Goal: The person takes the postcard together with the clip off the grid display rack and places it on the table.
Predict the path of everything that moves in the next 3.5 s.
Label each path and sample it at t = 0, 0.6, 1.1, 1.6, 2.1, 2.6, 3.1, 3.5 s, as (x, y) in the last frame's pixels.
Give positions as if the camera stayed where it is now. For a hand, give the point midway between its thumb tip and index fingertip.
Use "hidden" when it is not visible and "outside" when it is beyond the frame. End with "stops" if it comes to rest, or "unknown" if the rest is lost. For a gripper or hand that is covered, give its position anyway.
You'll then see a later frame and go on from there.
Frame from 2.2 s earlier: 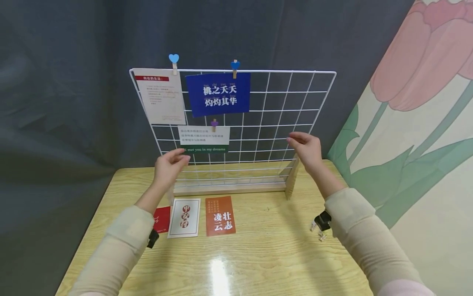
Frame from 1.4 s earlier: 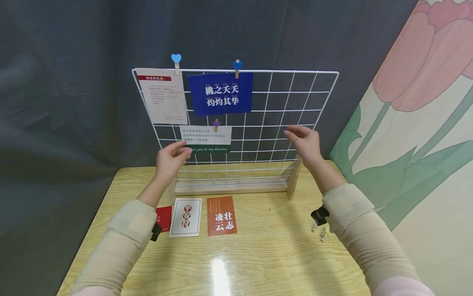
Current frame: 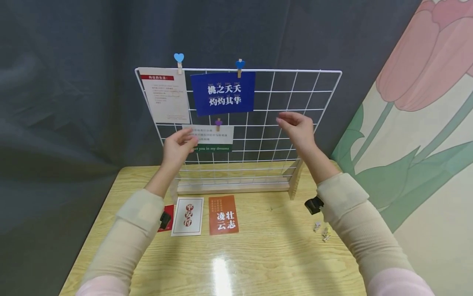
left hand: (201, 133) (201, 126) (202, 121) (203, 117) (204, 115) (205, 111) stops
right hand: (283, 117) (278, 112) (275, 108) (268, 98) (263, 80) (258, 68) (251, 60) (246, 58)

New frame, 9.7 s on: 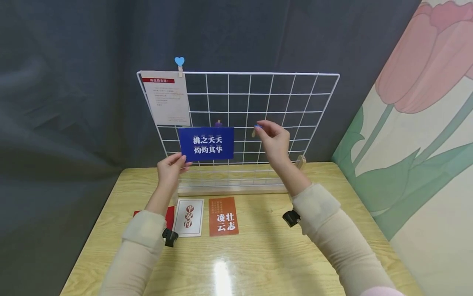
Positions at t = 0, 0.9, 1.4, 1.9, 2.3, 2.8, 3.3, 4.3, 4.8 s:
blue postcard with white Chinese characters: (207, 144) (203, 154) (198, 162) (191, 169) (183, 181) (179, 188) (177, 194) (168, 209) (165, 216)
wooden clip with dark blue heart: (256, 130) (262, 143) (265, 152) (274, 162) (282, 174) (292, 181) (294, 186) (303, 197) (309, 205)
left hand: (189, 155) (185, 167) (180, 175) (175, 183) (167, 193) (163, 200) (160, 206) (151, 221) (148, 227)
right hand: (261, 125) (267, 140) (271, 149) (279, 159) (289, 171) (296, 178) (300, 183) (310, 193) (316, 202)

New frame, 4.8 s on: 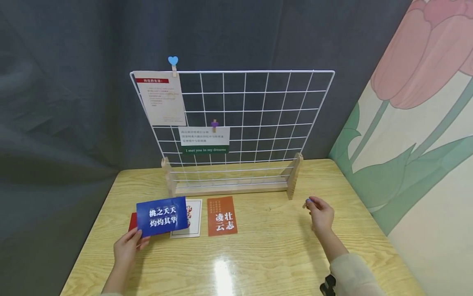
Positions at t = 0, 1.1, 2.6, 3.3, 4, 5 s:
blue postcard with white Chinese characters: (163, 217) (154, 225) (145, 237) (142, 245) (143, 252) (142, 256)
wooden clip with dark blue heart: (307, 203) (314, 214) (318, 223) (319, 224) (321, 227) (322, 233)
left hand: (146, 229) (136, 238) (127, 250) (124, 257) (120, 267) (119, 272)
right hand: (314, 199) (321, 210) (326, 220) (327, 222) (328, 226) (329, 231)

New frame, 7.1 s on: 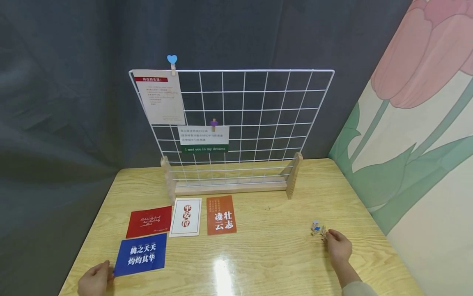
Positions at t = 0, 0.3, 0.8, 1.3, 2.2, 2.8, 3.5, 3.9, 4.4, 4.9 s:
left hand: (111, 264) (109, 260) (106, 253) (106, 245) (107, 234) (109, 229) (109, 218) (109, 211) (112, 205) (117, 197)
right hand: (333, 232) (335, 230) (340, 227) (346, 222) (346, 203) (346, 194) (345, 184) (343, 180) (339, 171) (335, 162)

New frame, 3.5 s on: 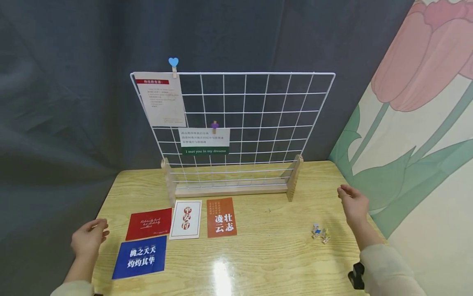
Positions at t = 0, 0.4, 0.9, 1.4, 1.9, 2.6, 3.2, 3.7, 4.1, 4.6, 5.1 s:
left hand: (109, 220) (109, 212) (112, 207) (117, 199) (121, 192) (126, 183) (130, 171) (137, 162) (138, 154) (140, 147) (144, 139)
right hand: (346, 187) (344, 182) (340, 174) (336, 165) (330, 156) (321, 141) (314, 134) (309, 126) (305, 122) (299, 116) (288, 109)

